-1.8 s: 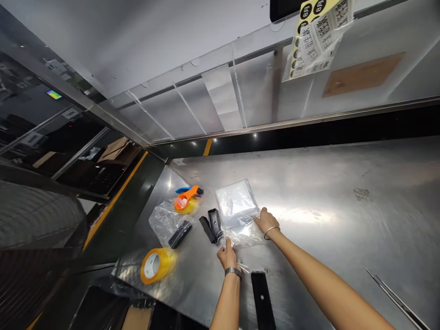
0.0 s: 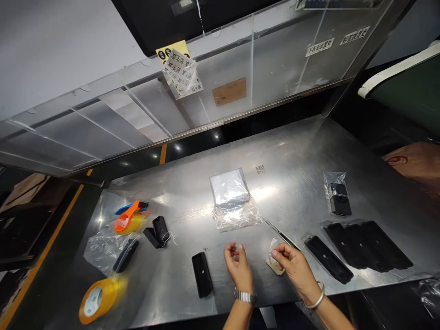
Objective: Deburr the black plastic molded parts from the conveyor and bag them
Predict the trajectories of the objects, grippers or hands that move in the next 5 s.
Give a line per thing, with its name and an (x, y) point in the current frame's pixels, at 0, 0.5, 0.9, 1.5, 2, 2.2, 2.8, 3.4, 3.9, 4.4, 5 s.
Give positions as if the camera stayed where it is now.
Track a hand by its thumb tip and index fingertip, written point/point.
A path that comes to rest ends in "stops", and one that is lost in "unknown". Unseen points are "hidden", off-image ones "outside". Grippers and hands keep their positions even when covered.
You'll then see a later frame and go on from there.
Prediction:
small clear plastic bag: (276, 250) (277, 252) (278, 250) (265, 236) (268, 238) (238, 219) (244, 258) (221, 247) (230, 272) (231, 260) (233, 264)
black plastic molded part: (329, 258) (329, 258) (329, 258) (329, 258) (328, 263) (324, 266) (278, 290) (275, 283) (266, 289) (259, 287) (253, 258)
left hand: (244, 242)/(241, 243) (270, 248)/(273, 249) (273, 251)/(275, 249) (257, 242)/(261, 236) (258, 241)/(260, 238) (228, 228)/(228, 221) (240, 262)/(242, 263) (217, 258)/(221, 253) (231, 282)/(235, 285) (232, 265)/(234, 267) (230, 278)/(235, 276)
right hand: (270, 249)/(273, 254) (282, 248)/(278, 252) (278, 248)/(274, 251) (303, 261)/(300, 252) (325, 269)/(336, 265) (320, 274)/(328, 265) (284, 308)/(279, 283) (276, 294)/(276, 273) (270, 304)/(266, 279) (261, 303)/(259, 280) (252, 256)/(250, 262)

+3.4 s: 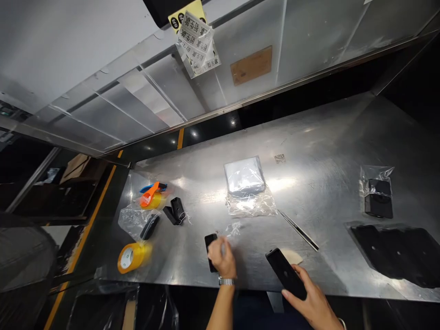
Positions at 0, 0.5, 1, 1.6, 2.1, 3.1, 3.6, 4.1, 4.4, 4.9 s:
small clear plastic bag: (232, 233) (240, 255) (241, 245) (243, 250) (240, 246) (249, 231) (245, 231) (250, 234) stops
black plastic molded part: (286, 274) (275, 278) (268, 274) (264, 248) (252, 216) (255, 214) (277, 271) (274, 270) (273, 269) (269, 268)
left hand: (228, 242)/(232, 238) (240, 264)/(244, 269) (243, 250)/(244, 252) (240, 262)/(245, 261) (243, 257)/(248, 256) (252, 256)/(258, 251) (254, 249)/(256, 251) (260, 250)/(259, 254) (260, 250)/(258, 253) (257, 253)/(260, 254)
right hand: (285, 285)/(288, 265) (279, 292)/(276, 268) (269, 289)/(268, 268) (264, 246)/(261, 251) (252, 215)/(245, 216) (256, 212)/(249, 216) (276, 278)/(278, 264) unknown

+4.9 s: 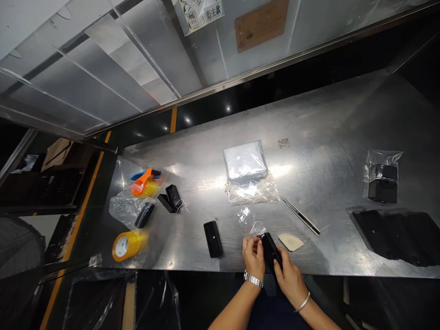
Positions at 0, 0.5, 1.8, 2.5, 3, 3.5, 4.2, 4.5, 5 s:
small clear plastic bag: (251, 223) (256, 227) (262, 239) (253, 245) (254, 247) (253, 247) (252, 248) (253, 247) (261, 251)
black plastic molded part: (271, 253) hidden (263, 281) (256, 288) (256, 292) (254, 291) (253, 293) (254, 294) (257, 293)
left hand: (259, 240)/(262, 240) (251, 233)/(253, 236) (255, 249)/(263, 251) (249, 256)/(260, 261) (249, 259)/(259, 259) (244, 258)/(255, 259) (244, 259)/(252, 257) (248, 260)/(257, 259) (247, 258)/(254, 255)

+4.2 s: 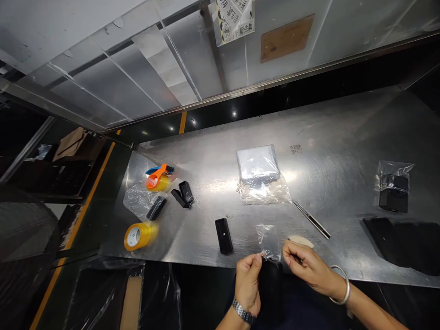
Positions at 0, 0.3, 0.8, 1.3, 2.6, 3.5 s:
small clear plastic bag: (269, 243) (270, 242) (277, 246) (280, 250) (269, 244) (273, 246)
right hand: (281, 256)/(290, 264) (277, 258)/(282, 265) (285, 259)/(291, 268) (292, 272)/(290, 279) unknown

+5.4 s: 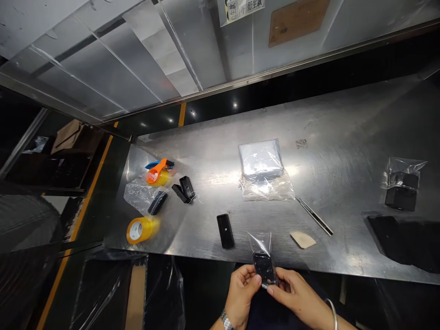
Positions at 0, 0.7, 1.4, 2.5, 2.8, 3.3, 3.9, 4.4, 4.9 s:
small clear plastic bag: (262, 255) (266, 263) (267, 261) (251, 253) (247, 252) (245, 260) (253, 278) (248, 275) (248, 267)
black plastic molded part: (265, 275) (268, 277) (268, 281) (252, 259) (250, 259) (246, 266) (254, 286) (250, 281) (249, 274)
left hand: (262, 273)/(265, 269) (269, 291)/(268, 298) (263, 287)/(272, 290) (243, 248)/(255, 253) (251, 246)/(251, 248) (248, 246)/(244, 247) (259, 265)/(252, 262) (248, 250)/(246, 252) (249, 245)/(246, 247)
right hand: (267, 286)/(271, 290) (268, 286)/(275, 292) (264, 266)/(271, 275) (261, 267)/(260, 271) (263, 267)/(260, 275) (270, 286)/(261, 285) (269, 301)/(266, 312) (265, 297)/(269, 312) (258, 279)/(261, 294)

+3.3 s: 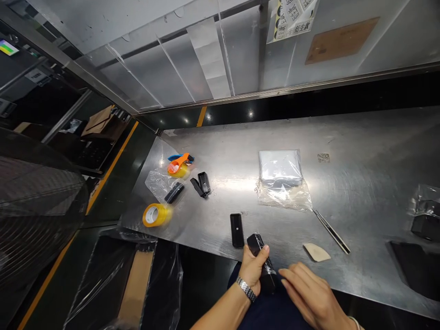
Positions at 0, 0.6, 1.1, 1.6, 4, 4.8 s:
small clear plastic bag: (262, 258) (269, 276) (265, 272) (266, 264) outside outside
black plastic molded part: (263, 263) (270, 282) (267, 277) (267, 271) outside outside
left hand: (267, 244)/(260, 246) (277, 263)/(269, 261) (267, 248)/(261, 252) (269, 243)/(263, 246) (431, 271)/outside (410, 271)/outside
right hand: (288, 284)/(279, 281) (286, 300)/(282, 308) (282, 295)/(286, 309) (275, 277)/(278, 290) outside outside

